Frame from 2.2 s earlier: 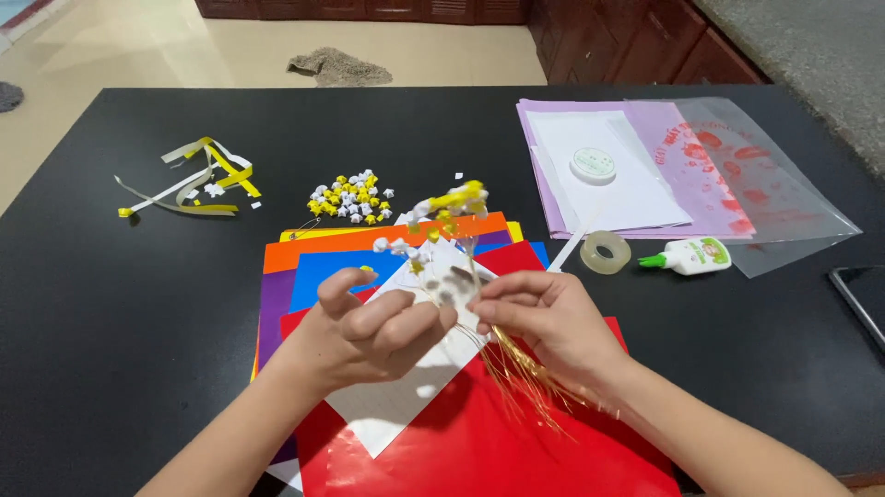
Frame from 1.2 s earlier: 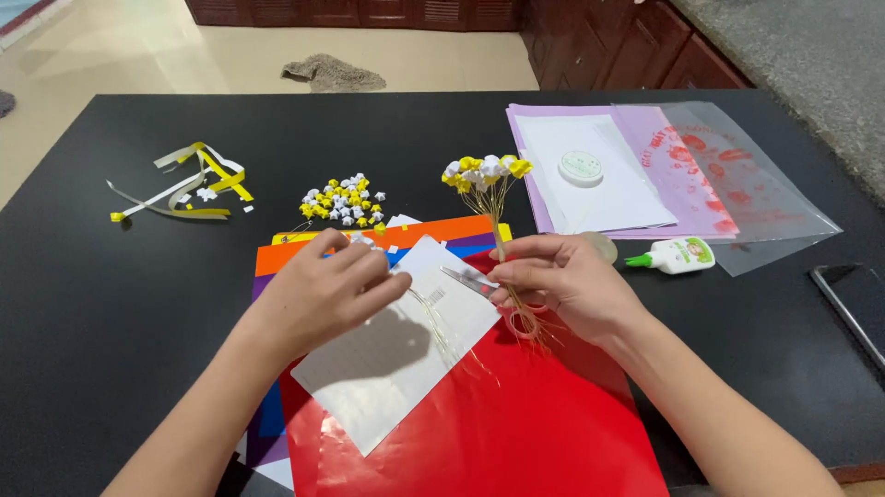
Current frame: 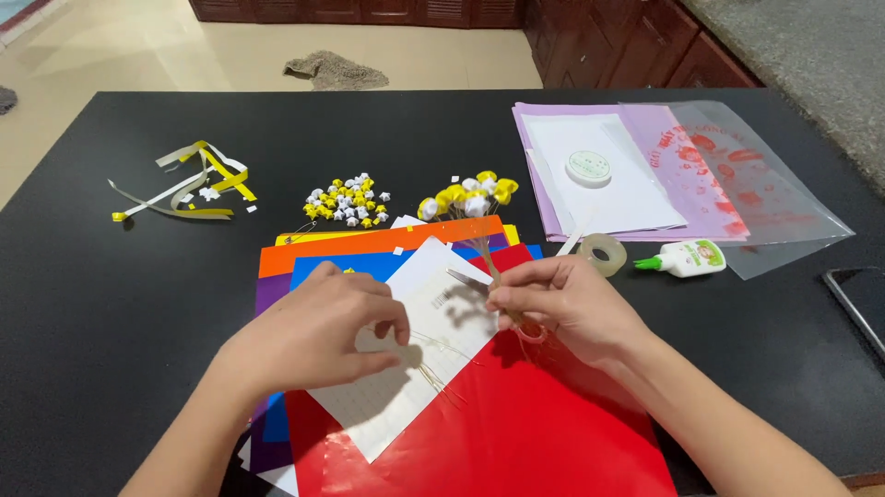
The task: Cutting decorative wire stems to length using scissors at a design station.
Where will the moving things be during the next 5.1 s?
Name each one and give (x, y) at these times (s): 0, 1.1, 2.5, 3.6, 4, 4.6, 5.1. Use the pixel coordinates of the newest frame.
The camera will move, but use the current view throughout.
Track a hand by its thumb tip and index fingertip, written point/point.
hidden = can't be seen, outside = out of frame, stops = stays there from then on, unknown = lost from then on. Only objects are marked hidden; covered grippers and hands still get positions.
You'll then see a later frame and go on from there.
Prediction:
bouquet of paper stars on gold wire stems: (480, 242) (450, 283) (412, 298) (426, 280) (430, 279) (438, 267) (432, 274)
left hand: (398, 361)/(400, 343) (463, 328)/(464, 315) (451, 325)/(459, 326) (464, 320)/(472, 317) (467, 322)/(463, 330) (471, 319)/(461, 309) (466, 322)/(463, 326)
right hand: (497, 298)/(484, 292) (465, 333)/(466, 327) (474, 329)/(458, 353) (469, 331)/(455, 326) (464, 336)/(458, 374) (463, 325)/(437, 342) (460, 349)/(445, 369)

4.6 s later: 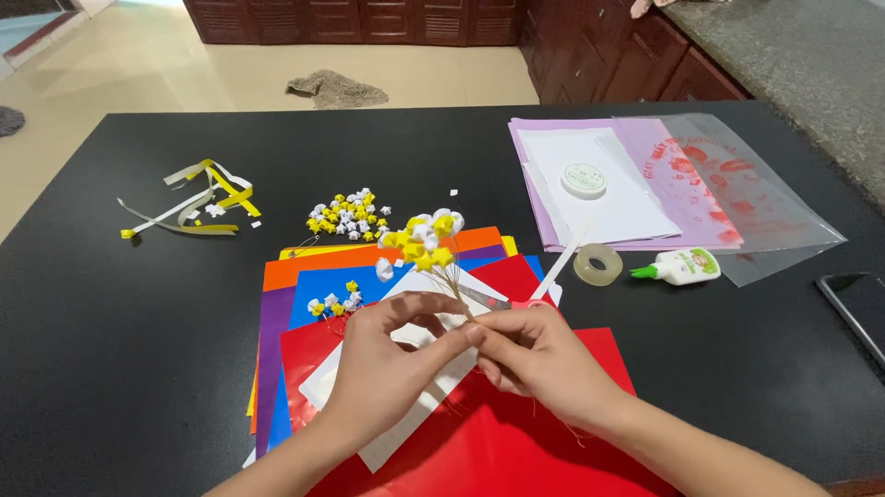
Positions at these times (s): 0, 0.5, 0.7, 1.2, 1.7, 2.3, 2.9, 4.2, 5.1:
bouquet of paper stars on gold wire stems: (442, 276) (437, 283) (432, 285) (452, 272) (430, 291) (428, 297) (465, 302) (468, 290) (464, 281)
left hand: (475, 326)/(465, 317) (470, 329)/(467, 334) (465, 317)/(464, 332) (454, 318)/(475, 316) (460, 322)/(457, 313) (468, 346)/(459, 320) (473, 355)/(435, 378) (474, 344)/(467, 345) (468, 331)/(460, 329)
right hand: (467, 332)/(442, 349) (465, 355)/(450, 375) (465, 341)/(448, 364) (483, 312)/(471, 347) (477, 334)/(455, 353) (481, 361)/(476, 343) (464, 348)/(490, 342) (477, 328)/(469, 333) (477, 328)/(459, 344)

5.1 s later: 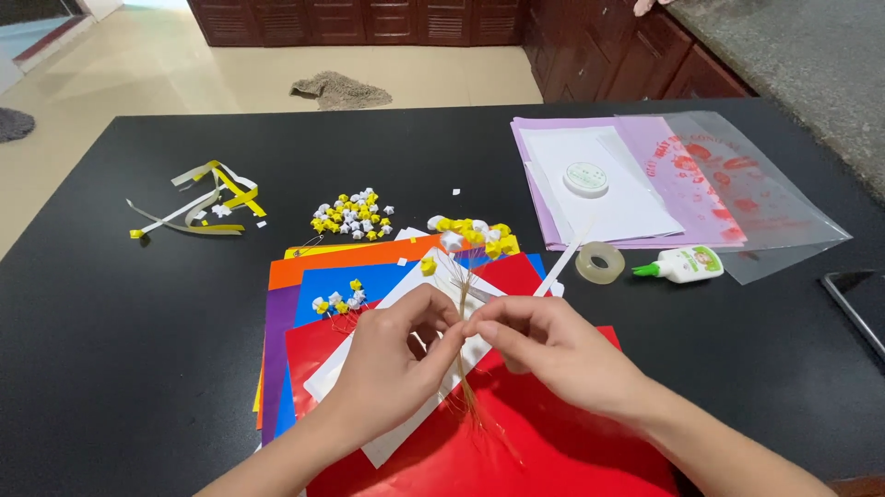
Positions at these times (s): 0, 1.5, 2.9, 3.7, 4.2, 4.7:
bouquet of paper stars on gold wire stems: (465, 279) (518, 285) (510, 289) (513, 285) (533, 259) (522, 267)
left hand: (469, 329)/(460, 326) (525, 371)/(492, 358) (486, 361)/(498, 309) (491, 342)/(486, 336) (529, 393)/(504, 380) (401, 257)/(389, 256)
right hand: (477, 326)/(460, 341) (498, 317)/(527, 350) (492, 314)/(489, 327) (496, 305)/(514, 344) (520, 275)/(508, 287) (512, 282)/(513, 296)

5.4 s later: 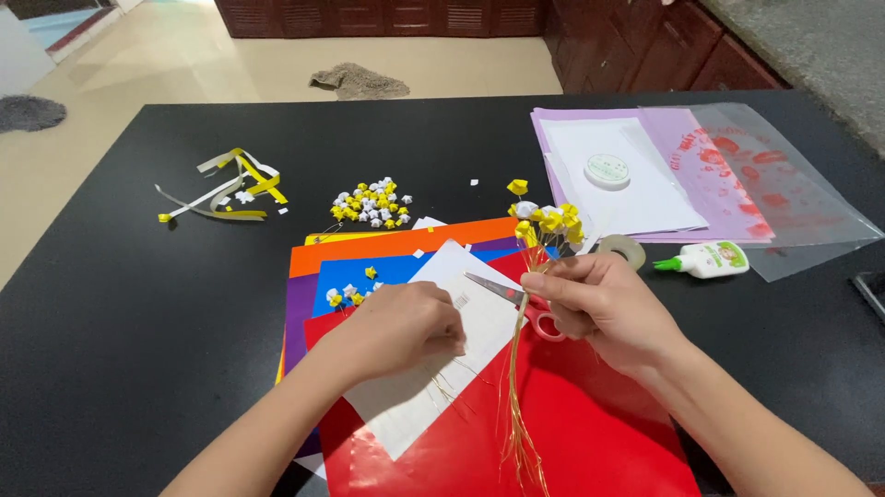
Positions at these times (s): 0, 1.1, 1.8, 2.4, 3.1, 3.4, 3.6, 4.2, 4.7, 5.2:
bouquet of paper stars on gold wire stems: (534, 262) (535, 264) (530, 261) (531, 259) (530, 259) (530, 261) (525, 263) (486, 264) (342, 172) (328, 163)
left hand: (449, 345)/(458, 343) (291, 191)/(276, 176) (212, 216)/(213, 197) (188, 211)/(197, 198) (228, 193)/(218, 198) (393, 221)/(413, 220) (499, 322)/(503, 291) (484, 301)/(482, 306) (355, 201)/(359, 200) (340, 194)/(337, 182)
right hand: (526, 289)/(527, 299) (522, 286)/(528, 296) (520, 279)/(519, 293) (522, 270)/(512, 280) (520, 271)/(513, 283) (519, 276)/(511, 281) (507, 289)/(504, 296) (509, 291)/(480, 309) (504, 293)/(492, 334) (407, 299)/(422, 316)

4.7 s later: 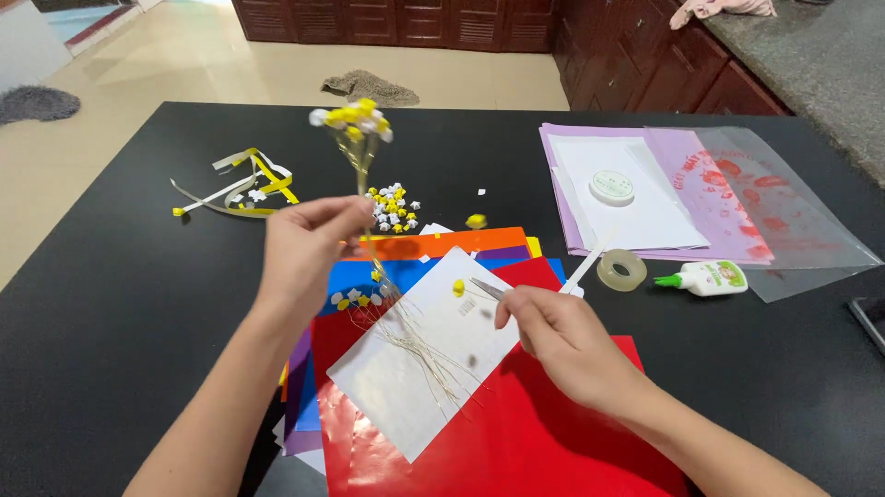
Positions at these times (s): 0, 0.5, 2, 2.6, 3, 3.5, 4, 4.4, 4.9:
bouquet of paper stars on gold wire stems: (361, 173) (348, 163) (404, 197) (421, 214) (492, 269) (550, 243) (673, 213) (672, 208) (624, 222)
pink-handled scissors: (503, 295) (503, 295) (543, 292) (538, 310) (552, 283) (607, 265) (697, 234) (714, 219) (664, 237)
small sprig of paper stars on wires: hidden hidden hidden hidden hidden (431, 247) (358, 214) (397, 294) (394, 330)
left hand: (371, 201)/(375, 200) (358, 194)/(355, 182) (424, 254)/(437, 218) (440, 271)/(451, 229) (492, 329)/(511, 282) (458, 293)/(465, 271) (391, 233)/(392, 212) (414, 312)/(422, 301) (413, 352)/(424, 365)
right hand: (511, 297)/(498, 337) (416, 298)/(429, 317) (554, 324)/(520, 312) (534, 358)/(508, 332) (494, 316)/(511, 292) (531, 292)/(562, 275) (624, 226)/(651, 220) (635, 215)/(647, 200) (591, 239)/(589, 213)

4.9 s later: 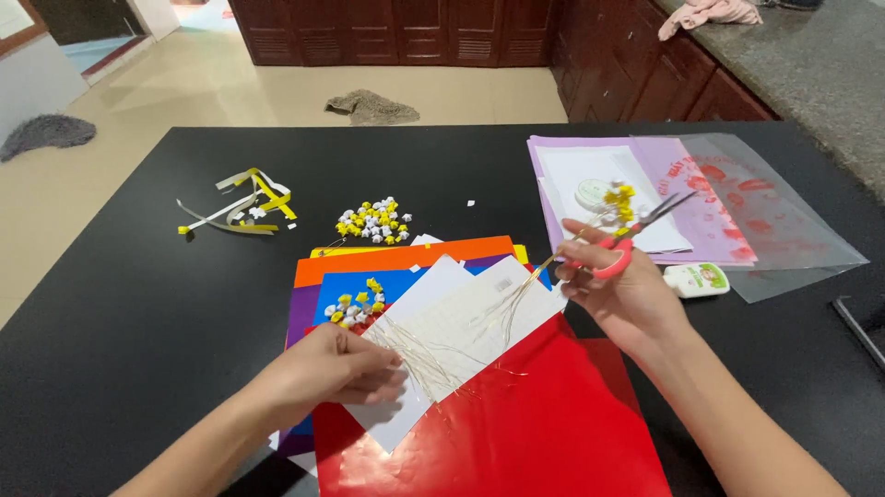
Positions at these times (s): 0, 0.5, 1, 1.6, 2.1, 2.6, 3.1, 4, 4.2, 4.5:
bouquet of paper stars on gold wire stems: (595, 228) (563, 243) (465, 236) (438, 226) (441, 226) (447, 229) (434, 227) stops
pink-handled scissors: (619, 240) (598, 253) (570, 271) (531, 351) (530, 347) (527, 344) (519, 351) (522, 338) (519, 341) (516, 357)
left hand: (398, 356)/(410, 369) (477, 277)/(476, 274) (488, 298)/(489, 261) (454, 262)/(472, 256) (456, 266)/(476, 261) (456, 268)/(474, 262) (452, 266)/(469, 265) (447, 268)/(462, 263) (451, 266)/(467, 263) (448, 266)/(469, 264)
right hand: (562, 245)/(564, 220) (532, 275)/(537, 248) (531, 271)/(519, 261) (509, 374)/(522, 384) (521, 372)/(527, 393) (522, 363)/(525, 393) (504, 379)/(519, 383) (526, 353)/(535, 385) (502, 369)/(532, 377) (491, 381)/(518, 387)

